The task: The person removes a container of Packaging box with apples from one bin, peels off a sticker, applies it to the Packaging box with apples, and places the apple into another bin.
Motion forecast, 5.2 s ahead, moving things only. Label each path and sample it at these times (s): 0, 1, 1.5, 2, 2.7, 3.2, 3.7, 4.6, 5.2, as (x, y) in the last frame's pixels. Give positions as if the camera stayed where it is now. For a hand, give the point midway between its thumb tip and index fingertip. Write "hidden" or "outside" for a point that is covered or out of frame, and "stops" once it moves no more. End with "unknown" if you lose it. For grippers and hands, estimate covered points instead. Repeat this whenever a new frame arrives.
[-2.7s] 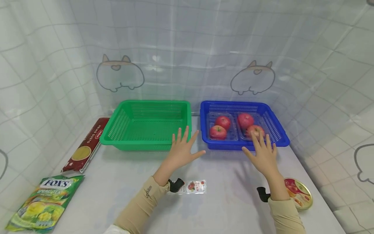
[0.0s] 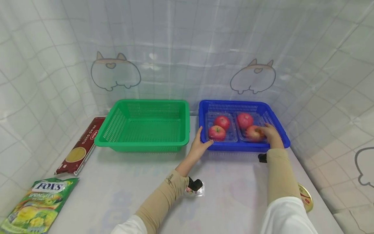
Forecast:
clear plastic box of two apples: hidden (253, 117) (238, 111) (220, 113) (214, 116) (212, 123) (208, 129) (201, 151) (193, 169)
left hand: (202, 134) (201, 133) (208, 127) (202, 120) (192, 119) (183, 120) (180, 125) (171, 148) (166, 168)

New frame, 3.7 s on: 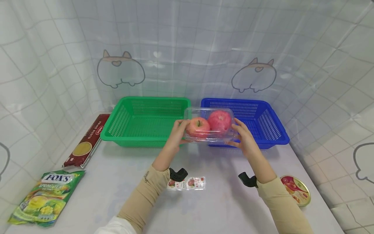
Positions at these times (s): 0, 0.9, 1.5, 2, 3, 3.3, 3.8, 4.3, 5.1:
clear plastic box of two apples: (209, 125) (203, 146) (195, 163) (193, 160) stops
white fruit label sticker: (196, 183) (196, 183) (196, 183) (196, 183) (194, 182) (194, 193) (193, 197) (188, 200) (195, 202)
clear sticker backing sheet with label: (186, 184) (186, 184) (186, 184) (186, 184) (185, 182) (184, 192) (184, 199) (182, 201) (182, 201)
left hand: (183, 121) (174, 143) (169, 162) (166, 158) (168, 186) (168, 197) (170, 200) (178, 204) (173, 204)
right hand: (229, 122) (223, 145) (213, 162) (208, 159) (192, 191) (192, 196) (187, 196) (183, 202) (186, 201)

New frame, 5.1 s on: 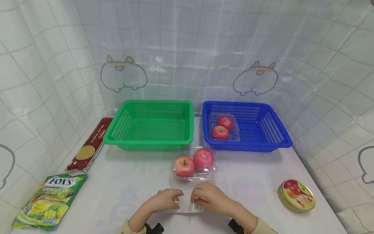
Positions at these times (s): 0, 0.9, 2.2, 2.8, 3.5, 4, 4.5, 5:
white fruit label sticker: (198, 205) (197, 164) (195, 160) (193, 162) (194, 161) (194, 164) (199, 160) (205, 156)
left hand: (175, 208) (183, 164) (186, 166) (187, 162) (172, 154) (171, 156) (165, 152) (175, 159)
right hand: (188, 205) (194, 162) (191, 160) (191, 162) (207, 157) (207, 158) (212, 150) (216, 136)

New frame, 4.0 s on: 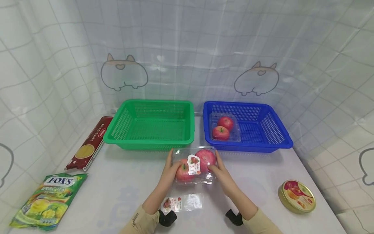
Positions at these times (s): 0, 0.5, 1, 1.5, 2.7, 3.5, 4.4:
clear plastic box of two apples: (195, 166) (196, 164) (201, 161) (192, 149) (167, 115) (169, 124) (171, 125)
white fruit label sticker: (194, 164) (199, 161) (206, 156) (195, 143) (169, 110) (170, 119) (172, 121)
left hand: (172, 156) (165, 152) (176, 159) (170, 154) (122, 124) (106, 139) (107, 139)
right hand: (207, 159) (212, 150) (217, 136) (209, 135) (175, 119) (175, 123) (178, 124)

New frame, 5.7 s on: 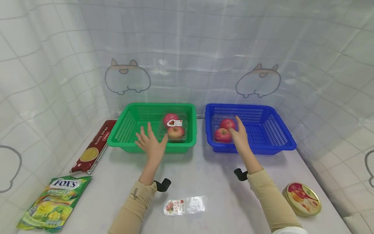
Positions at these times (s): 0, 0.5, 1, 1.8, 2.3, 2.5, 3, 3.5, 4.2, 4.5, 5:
clear plastic box of two apples: (226, 130) (226, 130) (226, 130) (226, 130) (226, 129) (227, 128) (230, 122) (226, 118) (216, 120) (215, 120) (213, 123)
left hand: (152, 128) (193, 129) (211, 137) stops
right hand: (229, 122) (234, 124) (234, 124) (233, 127) (235, 126) (236, 126) (242, 119) (238, 118) (227, 120) (226, 120) (236, 115)

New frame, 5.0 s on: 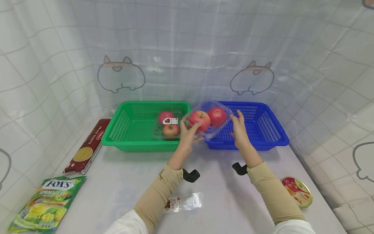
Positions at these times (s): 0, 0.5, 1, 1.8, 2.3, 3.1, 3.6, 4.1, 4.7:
clear plastic box of two apples: (208, 120) (207, 123) (202, 125) (200, 129) (199, 134) (199, 142) (199, 146) (197, 151) (196, 157)
left hand: (189, 119) (183, 119) (176, 119) (173, 121) (173, 127) (174, 134) (172, 139) (170, 145) (169, 151)
right hand: (231, 112) (229, 112) (220, 117) (217, 124) (218, 129) (219, 138) (218, 142) (216, 147) (214, 153)

